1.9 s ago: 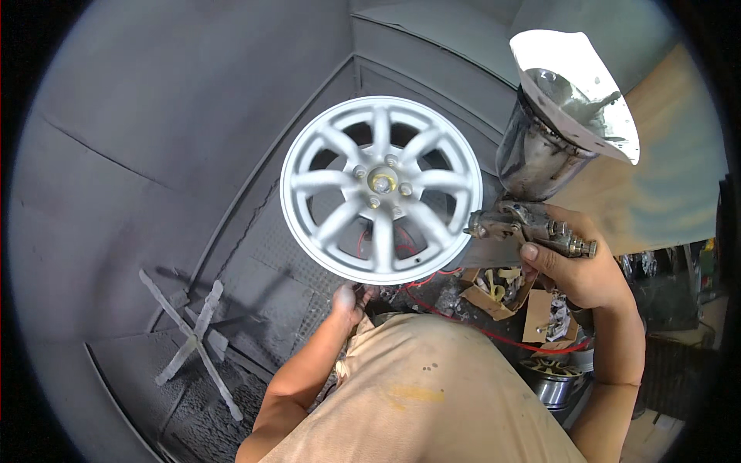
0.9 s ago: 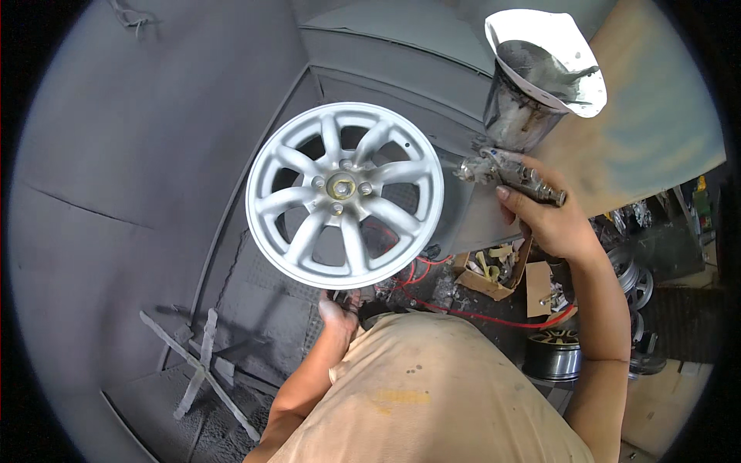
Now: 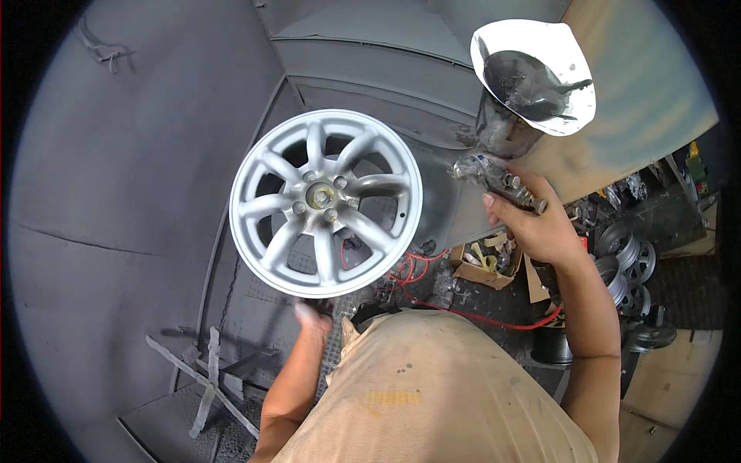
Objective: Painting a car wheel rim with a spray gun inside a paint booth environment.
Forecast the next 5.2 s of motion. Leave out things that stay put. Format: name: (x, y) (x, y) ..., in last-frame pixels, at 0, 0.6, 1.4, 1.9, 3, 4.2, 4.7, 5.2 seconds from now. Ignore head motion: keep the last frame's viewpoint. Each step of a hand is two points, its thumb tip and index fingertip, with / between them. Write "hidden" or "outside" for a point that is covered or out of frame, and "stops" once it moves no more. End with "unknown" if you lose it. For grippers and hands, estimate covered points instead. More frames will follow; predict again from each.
multi-spoke alloy wheel rim: (323, 199) (318, 209) (316, 223) (319, 241) (313, 277) (299, 295) (294, 288) (293, 285)
metal spray gun with paint cup and white paper strainer: (496, 172) (500, 220) (516, 264) (525, 341) (495, 447) outside outside (412, 457)
left hand: (297, 291)/(312, 280) (281, 290)/(296, 280) (310, 314)/(325, 304) (264, 326)/(276, 307) (254, 354)/(266, 332) (250, 366)/(262, 348) (275, 370)/(288, 360) (279, 365)/(291, 358)
right hand: (485, 198)/(495, 172) (494, 247)/(499, 217) (497, 296)/(513, 260) (510, 368)/(512, 331) outside/(482, 435) outside/(469, 457) outside/(404, 462) outside/(405, 444)

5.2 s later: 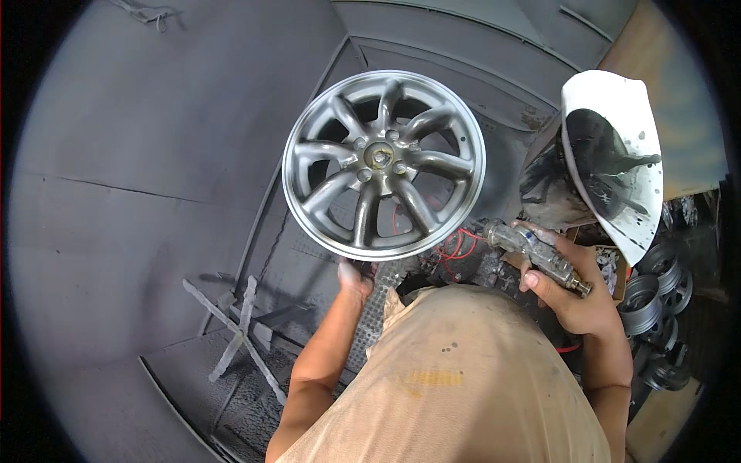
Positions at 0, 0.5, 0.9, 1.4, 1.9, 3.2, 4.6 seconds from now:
multi-spoke alloy wheel rim: (381, 160) (392, 158) (398, 151) (411, 151) (414, 147) (429, 139) (432, 137)
metal spray gun with paint cup and white paper strainer: (533, 247) (530, 275) (561, 228) (576, 226) (580, 214) (583, 194) (599, 203)
left hand: (345, 247)/(360, 241) (408, 264)/(421, 261) (352, 232)/(366, 228) (423, 256)/(428, 252) (379, 235)/(386, 228) (430, 237)/(433, 231) (488, 252)/(486, 248)
right hand: (529, 276)/(522, 232) (528, 316)/(516, 268) (559, 252)/(551, 214) (571, 260)/(564, 218) (574, 241)/(566, 204) (581, 218)/(572, 185) (594, 221)/(586, 207)

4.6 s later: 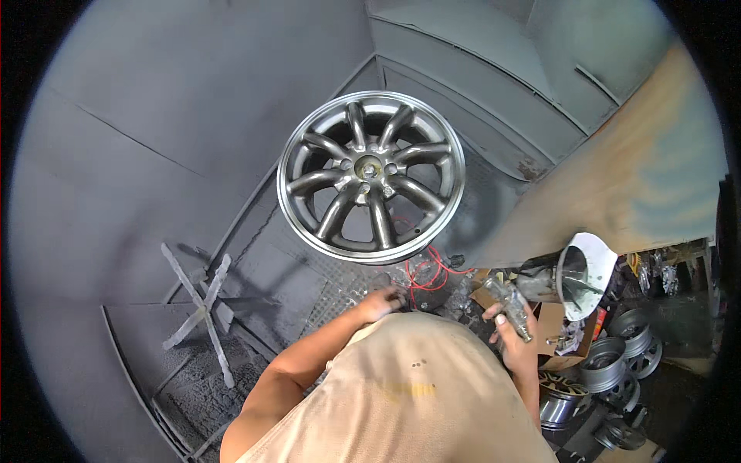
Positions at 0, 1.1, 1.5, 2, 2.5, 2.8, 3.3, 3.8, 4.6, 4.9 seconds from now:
multi-spoke alloy wheel rim: (370, 172) (388, 188) (391, 192) (387, 182) (383, 176) (383, 175) (387, 176) (382, 168) stops
metal spray gun with paint cup and white paper strainer: (519, 294) (381, 128) (340, 139) (407, 118) (391, 122) (378, 112) (399, 106) (399, 114) (393, 106) (389, 103)
left hand: (403, 301)/(406, 295) (300, 204)/(308, 206) (302, 209)/(312, 214) (316, 231)/(326, 234) (308, 206)/(318, 210) (318, 216)/(328, 221) (326, 223)/(334, 227) (318, 203)/(327, 207) (322, 208)/(327, 213) (327, 206)/(333, 206)
right hand: (500, 316)/(503, 292) (356, 142)/(375, 133) (317, 157)/(337, 150) (389, 132)/(409, 123) (373, 138)/(395, 129) (360, 124)/(374, 116) (381, 116)/(399, 110) (382, 127)/(408, 121) (378, 114)/(398, 109) (374, 110)/(386, 104)

